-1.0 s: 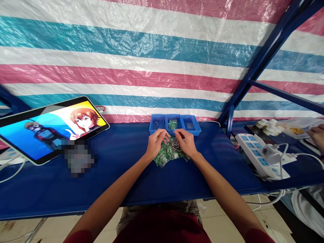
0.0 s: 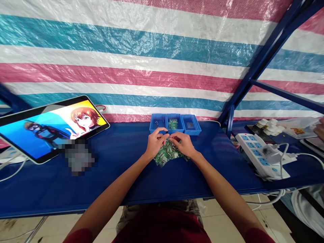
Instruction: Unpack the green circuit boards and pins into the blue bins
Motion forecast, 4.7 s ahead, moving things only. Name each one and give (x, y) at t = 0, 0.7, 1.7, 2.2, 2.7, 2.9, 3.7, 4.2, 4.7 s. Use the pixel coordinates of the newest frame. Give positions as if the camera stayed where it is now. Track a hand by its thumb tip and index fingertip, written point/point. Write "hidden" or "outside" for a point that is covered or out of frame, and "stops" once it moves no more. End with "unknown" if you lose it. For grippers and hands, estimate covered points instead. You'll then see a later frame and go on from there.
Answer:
right hand: (170, 139)/(169, 139) (175, 132)/(176, 141) (174, 134)/(174, 136) (174, 133)/(176, 140) (174, 135)/(174, 139) (172, 135)/(173, 139) (176, 132)/(173, 135) stops

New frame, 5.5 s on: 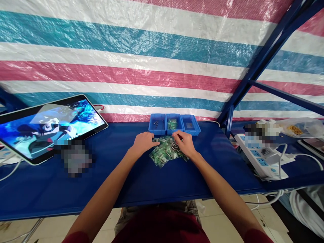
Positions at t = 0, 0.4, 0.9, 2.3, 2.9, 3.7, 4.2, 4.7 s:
small green circuit board packet: (156, 141) (157, 135) (167, 134) (167, 135) (166, 133) (168, 134) stops
left hand: (159, 142)/(152, 141) (157, 135)/(159, 136) (168, 136)/(167, 132) (166, 133)/(163, 133) (166, 134)/(161, 141) (166, 133)/(164, 126) (165, 133)/(166, 131) (164, 132)/(166, 133)
right hand: (174, 134)/(173, 139) (174, 133)/(172, 136) (173, 135)/(172, 139) (173, 136)/(170, 134) (176, 135)/(172, 130) (174, 135)/(172, 136) (174, 134)/(172, 136) (174, 135)/(171, 133)

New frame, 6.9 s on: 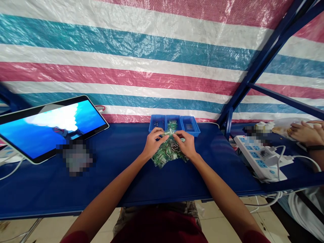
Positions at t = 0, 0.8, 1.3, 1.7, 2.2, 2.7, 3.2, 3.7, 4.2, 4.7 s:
small green circuit board packet: (170, 134) (170, 133) (168, 135) (170, 135) (167, 137) (172, 125) stops
left hand: (168, 137)/(167, 136) (168, 136)/(169, 133) (166, 134)/(164, 131) (168, 136)/(167, 137) (162, 130)/(163, 135) (160, 130)/(160, 137) (163, 142)/(165, 139) (166, 142)/(164, 140) (163, 142)/(165, 140) (162, 142)/(164, 139)
right hand: (174, 135)/(173, 136) (176, 134)/(173, 135) (176, 136)/(170, 133) (173, 137)/(173, 132) (173, 137)/(172, 139) (176, 131)/(177, 124) (177, 132)/(176, 131) (177, 133)/(175, 133) (176, 134)/(173, 134) (174, 134)/(172, 135)

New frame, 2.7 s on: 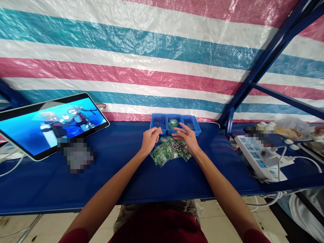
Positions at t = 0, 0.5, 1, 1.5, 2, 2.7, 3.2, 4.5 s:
small green circuit board packet: hidden hidden hidden (162, 141) (163, 139) (165, 134) (171, 134) (170, 136)
left hand: (161, 129)/(161, 136) (163, 140)/(166, 138) (167, 141)/(165, 138) (164, 141)/(165, 139) (163, 140)/(165, 138) (164, 135)/(165, 133) (169, 136)/(167, 131) (169, 134)/(170, 136)
right hand: (177, 130)/(178, 123) (179, 131)/(177, 130) (178, 132)/(176, 132) (177, 133)/(174, 133) (175, 133)/(173, 134) (176, 133)/(173, 133) (172, 135)/(171, 138) (178, 134)/(173, 130)

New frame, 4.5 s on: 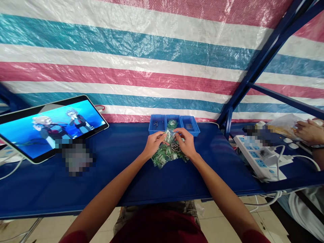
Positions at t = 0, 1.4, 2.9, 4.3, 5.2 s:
left hand: (167, 135)/(168, 136) (164, 133)/(162, 128) stops

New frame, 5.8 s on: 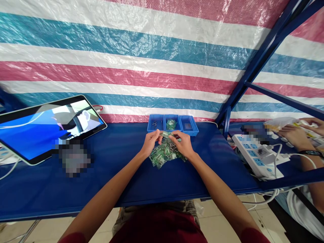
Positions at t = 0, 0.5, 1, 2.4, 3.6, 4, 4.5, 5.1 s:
left hand: (160, 130)/(162, 140) (163, 134)/(160, 132) (163, 132)/(167, 133) (166, 135)/(164, 133) (165, 133)/(163, 132) (168, 138)/(167, 138) (166, 134)/(164, 133) (165, 134)/(162, 128)
right hand: (170, 136)/(170, 138) (174, 135)/(168, 132) (173, 135)/(172, 136) (173, 135)/(170, 131) (173, 136)/(168, 130) (170, 136)/(170, 134) (173, 137)/(167, 135) (176, 135)/(169, 129)

